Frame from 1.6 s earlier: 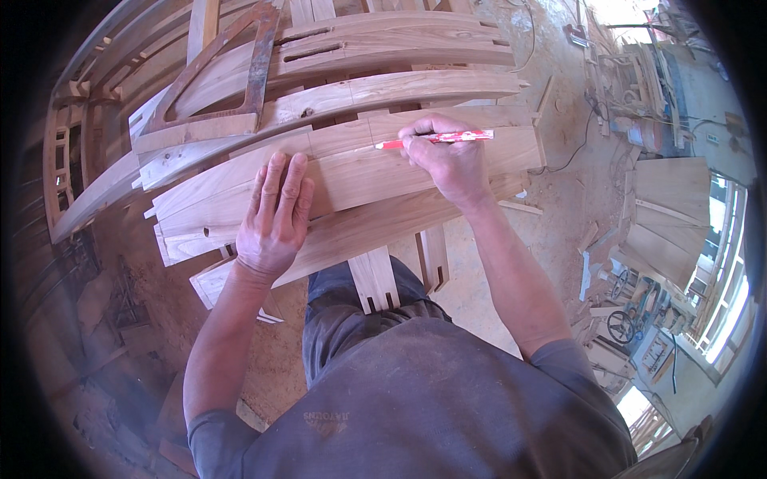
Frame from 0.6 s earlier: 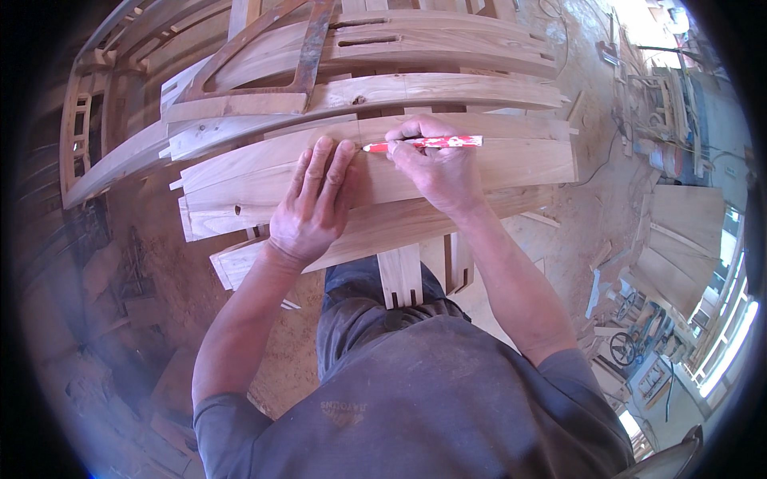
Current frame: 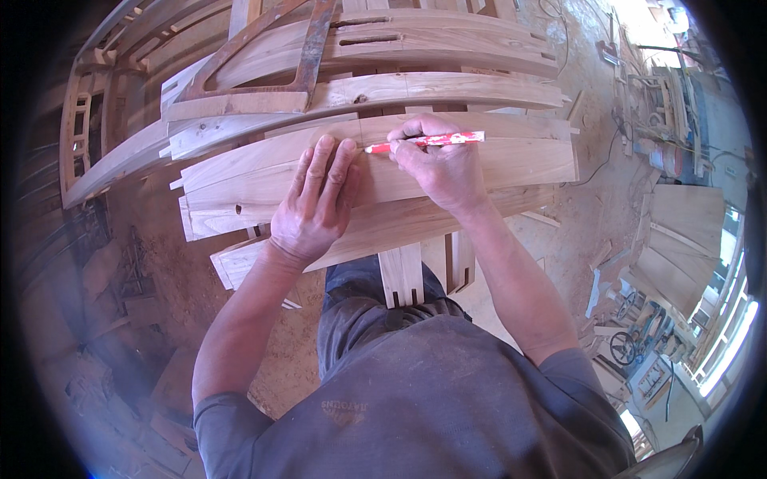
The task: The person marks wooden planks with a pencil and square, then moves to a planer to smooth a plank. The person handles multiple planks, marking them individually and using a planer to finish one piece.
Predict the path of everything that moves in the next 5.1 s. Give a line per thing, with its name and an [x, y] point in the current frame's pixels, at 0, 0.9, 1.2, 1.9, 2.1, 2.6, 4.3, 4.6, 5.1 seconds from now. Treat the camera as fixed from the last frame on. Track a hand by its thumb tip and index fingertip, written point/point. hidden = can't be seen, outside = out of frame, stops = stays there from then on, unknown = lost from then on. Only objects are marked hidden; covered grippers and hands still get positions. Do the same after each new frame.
red and white pencil: [424, 141] [595, 170] [579, 163] [581, 157] [587, 162] [590, 163] hidden hidden hidden
curved wooden plank with knot: [378, 177] [404, 167] [447, 162] [425, 164] [405, 168] [387, 172] [404, 169] [413, 157] [423, 140]
left hand: [341, 190]/[350, 164] [337, 182]/[347, 163] [323, 182]/[331, 165] [321, 187]/[338, 166] [337, 183]/[344, 165] [345, 182]/[351, 164] [373, 197]/[366, 159] [379, 195]/[372, 150] [390, 191]/[382, 144]
right hand: [393, 143]/[391, 141] [577, 154]/[585, 139] [561, 159]/[571, 139] [561, 157]/[571, 143] [568, 159]/[576, 143] [571, 159]/[579, 143] [589, 160]/[593, 145] [594, 155]/[595, 136] [598, 139]/[600, 139]

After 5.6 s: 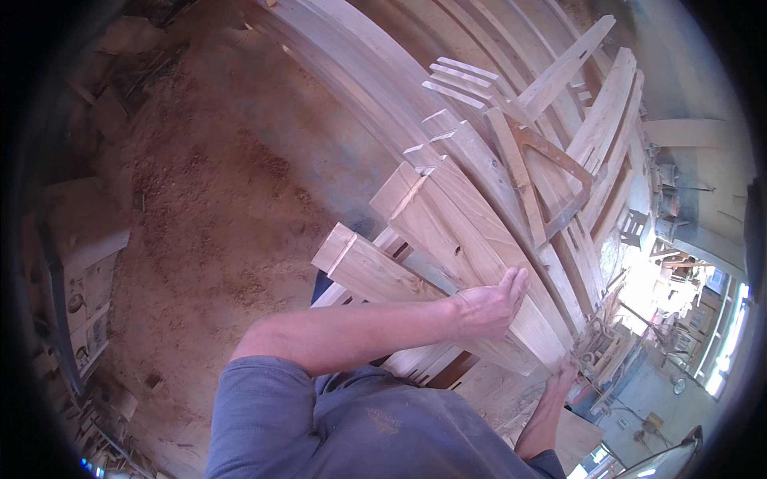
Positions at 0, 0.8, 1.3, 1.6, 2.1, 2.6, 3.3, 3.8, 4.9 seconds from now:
curved wooden plank with knot: [494, 281] [481, 270] [459, 286] [484, 294] [513, 327] [521, 324] [520, 324] [520, 325] [493, 301]
left hand: [499, 313]/[520, 287] [493, 311]/[520, 286] [483, 305]/[506, 288] [483, 290]/[498, 281] [477, 273]/[491, 270] [474, 269]/[490, 268] [474, 271]/[493, 273] [473, 270]/[494, 273] [481, 283]/[492, 278]
right hand: [565, 357]/[568, 357] [563, 355]/[565, 359] [555, 359]/[559, 355] [550, 356]/[559, 354] [548, 354]/[555, 352] [550, 352]/[556, 352] [547, 354]/[554, 353] stops

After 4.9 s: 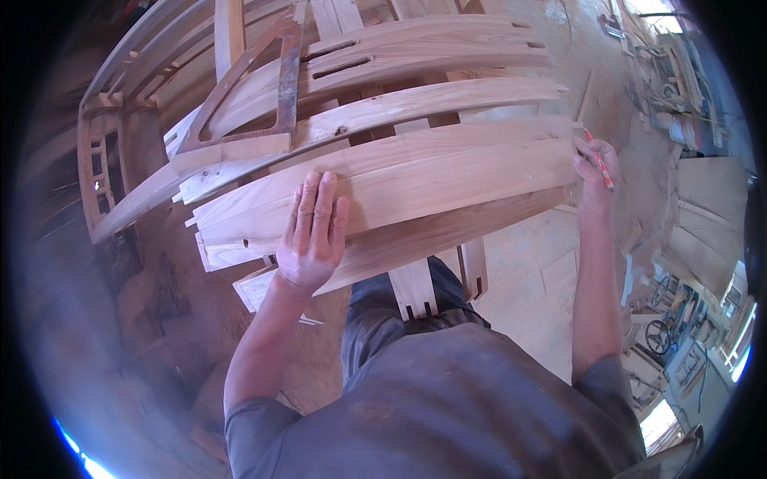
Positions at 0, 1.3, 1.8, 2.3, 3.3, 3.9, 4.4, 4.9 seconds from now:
red and white pencil: [599, 160] [477, 156] [472, 155] [472, 153] [413, 160] [411, 159] [463, 160] [610, 165]
curved wooden plank with knot: [389, 195] [394, 196] [392, 196] [389, 196] [372, 202] [368, 203] [371, 201] [398, 201]
left hand: [334, 211]/[337, 196] [340, 209]/[338, 192] [339, 209]/[341, 192] [339, 209]/[343, 190] [341, 213]/[341, 195] [342, 215]/[343, 194] [343, 213]/[343, 194] [347, 226]/[351, 213]
right hand: [577, 159]/[587, 145] [436, 154]/[442, 154] [432, 155]/[434, 156] [434, 152]/[435, 153] [372, 168]/[377, 168] [372, 166]/[376, 166] [435, 156]/[430, 150] [582, 150]/[578, 149]

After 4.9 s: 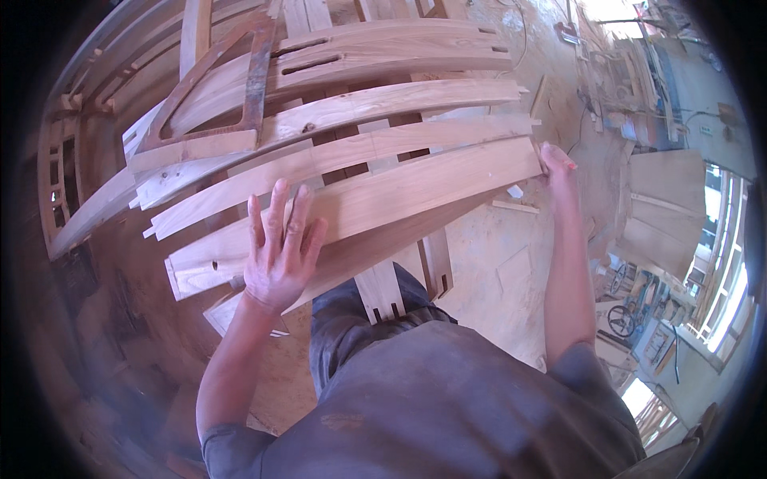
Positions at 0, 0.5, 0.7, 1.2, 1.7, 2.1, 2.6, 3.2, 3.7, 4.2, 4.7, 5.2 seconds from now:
red and white pencil: [568, 163] [555, 180] [555, 185] [554, 175] [558, 192] [544, 286] [503, 307] [409, 358] [403, 356] [432, 364] [427, 371] [423, 371]
rusty triangular carpenter's square: [216, 98] [216, 98] [216, 98] [216, 98] [216, 98] [223, 85] [162, 121] [330, 342] [324, 328] [342, 336] [342, 337] [317, 302]
curved wooden plank with knot: [366, 201] [377, 230] [388, 227] [406, 234] [399, 250] stops
left hand: [312, 229]/[316, 215] [304, 268]/[319, 236] [303, 276]/[305, 223] [298, 288]/[286, 250] [262, 247]/[232, 200] [221, 143]/[211, 104] [128, 160]/[110, 127] [254, 270]/[260, 242] [278, 293]/[240, 226] [278, 291]/[251, 224] stops
right hand: [541, 149]/[536, 148] [534, 172]/[536, 157] [533, 176]/[536, 161] [531, 177]/[541, 149] [536, 180]/[547, 162] [533, 267]/[533, 266] [489, 296]/[491, 290] [394, 353]/[397, 347] [388, 354]/[392, 350] [416, 361]/[415, 342] [420, 367]/[412, 343] [411, 365]/[415, 357]

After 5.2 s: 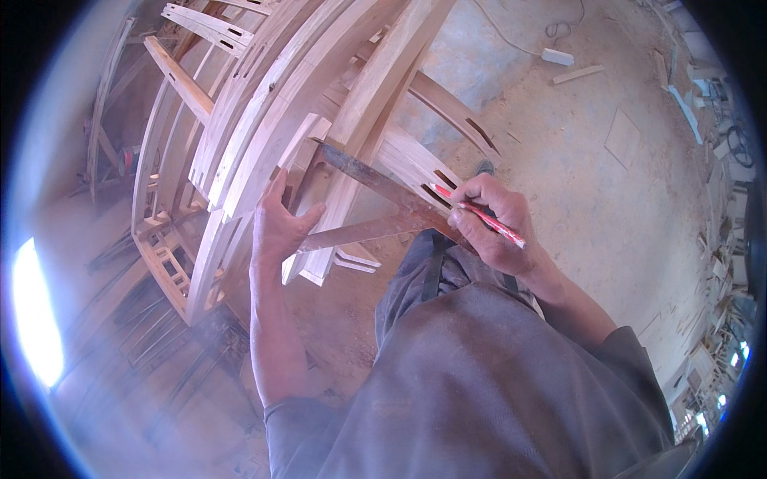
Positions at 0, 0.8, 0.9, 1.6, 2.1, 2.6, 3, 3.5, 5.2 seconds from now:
red and white pencil: [478, 216] [423, 188] [406, 179] [412, 189] [384, 153] [427, 186] [481, 156] [486, 148] [512, 18]
rusty triangular carpenter's square: [357, 201] [354, 203] [353, 202] [354, 200] [353, 200] [357, 201] [374, 164] [376, 162] [284, 235]
left hand: [319, 209]/[283, 170] [321, 209]/[289, 171] [320, 209]/[288, 171] [321, 209]/[288, 172] [320, 210]/[289, 173] [321, 208]/[290, 172] [338, 173]/[304, 138] [340, 171]/[308, 138] [259, 252]/[254, 253]
right hand: [457, 211]/[457, 200] [417, 193]/[408, 177] [404, 186]/[396, 172] [404, 194]/[397, 181] [381, 163]/[374, 150] [429, 189]/[415, 179] [480, 161]/[471, 145] [490, 156]/[482, 140] [504, 18]/[492, 16]

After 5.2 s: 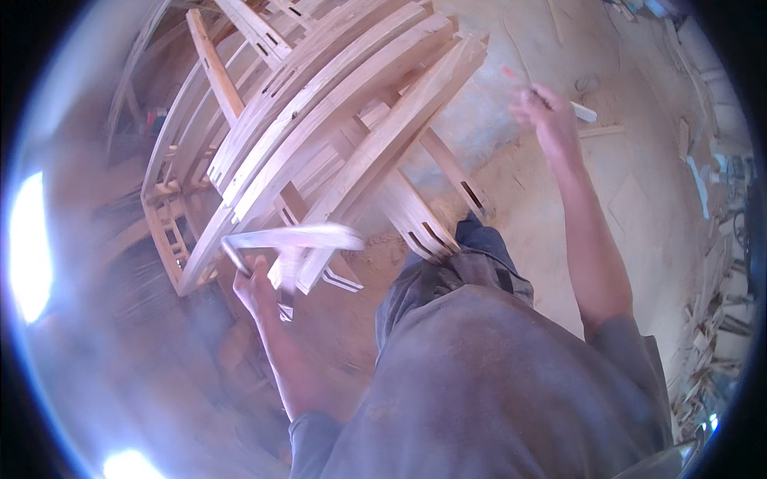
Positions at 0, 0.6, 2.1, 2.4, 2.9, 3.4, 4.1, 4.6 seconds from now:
red and white pencil: [531, 91] [508, 36] hidden hidden hidden hidden hidden hidden
rusty triangular carpenter's square: [285, 249] [263, 317] [225, 280] [230, 293] [237, 292] [253, 292] [248, 291] [260, 285]
curved wooden plank with knot: [378, 150] [373, 170] [325, 105] [324, 104] [320, 107] [315, 110] stops
left hand: [261, 256]/[257, 255] [274, 284]/[282, 282] [229, 231]/[230, 224] [229, 228]/[227, 220] [240, 228]/[237, 225] stops
right hand: [522, 91]/[512, 84] [505, 30]/[500, 34] [509, 2]/outside [510, 0]/outside [503, 3]/outside [489, 8]/[489, 1] [475, 7]/[474, 2] [476, 7]/[475, 0]

